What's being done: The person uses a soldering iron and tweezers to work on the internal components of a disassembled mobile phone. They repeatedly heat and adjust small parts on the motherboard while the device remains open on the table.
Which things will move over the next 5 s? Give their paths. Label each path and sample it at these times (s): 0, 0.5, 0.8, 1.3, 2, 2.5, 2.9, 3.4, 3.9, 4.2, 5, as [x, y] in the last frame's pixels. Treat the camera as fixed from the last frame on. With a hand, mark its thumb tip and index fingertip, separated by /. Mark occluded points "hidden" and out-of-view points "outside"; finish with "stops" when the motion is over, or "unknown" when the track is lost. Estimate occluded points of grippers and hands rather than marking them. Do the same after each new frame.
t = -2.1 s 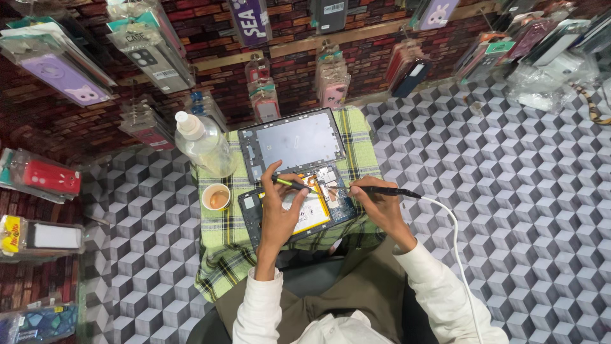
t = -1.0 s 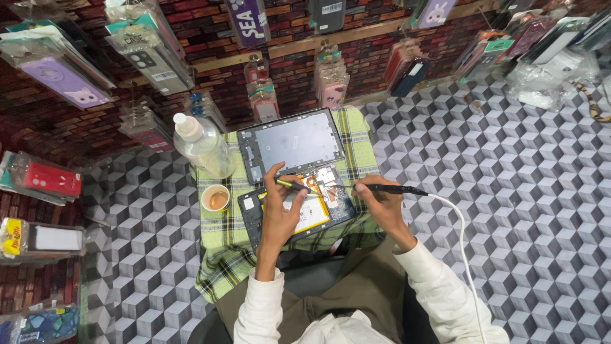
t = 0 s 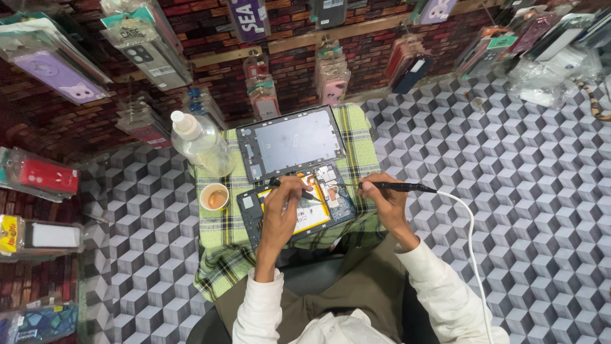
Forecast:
black and yellow-green precision tool (tweezers): [294, 189] [293, 188] [293, 188] [291, 188] [301, 183] [300, 183] [298, 182] [302, 183] stops
left hand: [298, 192]/[300, 189] [294, 197]/[295, 199] [298, 190]/[291, 204] [302, 191]/[279, 176] [306, 180]/[308, 177] [304, 179]/[302, 175] [302, 184]/[285, 172] [305, 185]/[295, 169] [319, 192]/[301, 165] stops
right hand: [366, 184]/[362, 183] [366, 183]/[362, 183] [366, 184]/[362, 183] [367, 183]/[363, 183] [366, 185]/[362, 182] [366, 185]/[362, 183] [365, 185]/[361, 184] [364, 185]/[361, 184] [364, 185]/[361, 185] [368, 186]/[365, 186] [373, 186]/[372, 191]

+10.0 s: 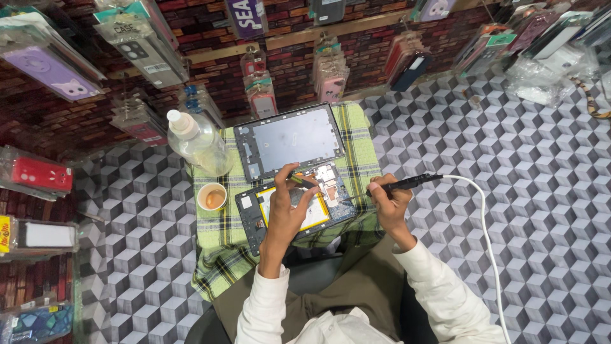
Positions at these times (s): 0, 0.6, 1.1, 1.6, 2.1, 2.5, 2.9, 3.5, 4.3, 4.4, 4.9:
black soldering iron with white cord: [399, 184] [399, 184] [400, 184] [400, 184] [399, 184] [399, 184] [399, 184] [399, 184] [399, 182] [397, 178] [397, 164]
right hand: [374, 185]/[372, 188] [374, 185]/[372, 189] [374, 185]/[372, 188] [374, 184]/[372, 188] [374, 183]/[373, 188] [373, 184]/[373, 187] [374, 184]/[372, 187] [374, 184]/[373, 187] [374, 182]/[372, 184] [372, 179]/[371, 183] [371, 169]/[372, 177]

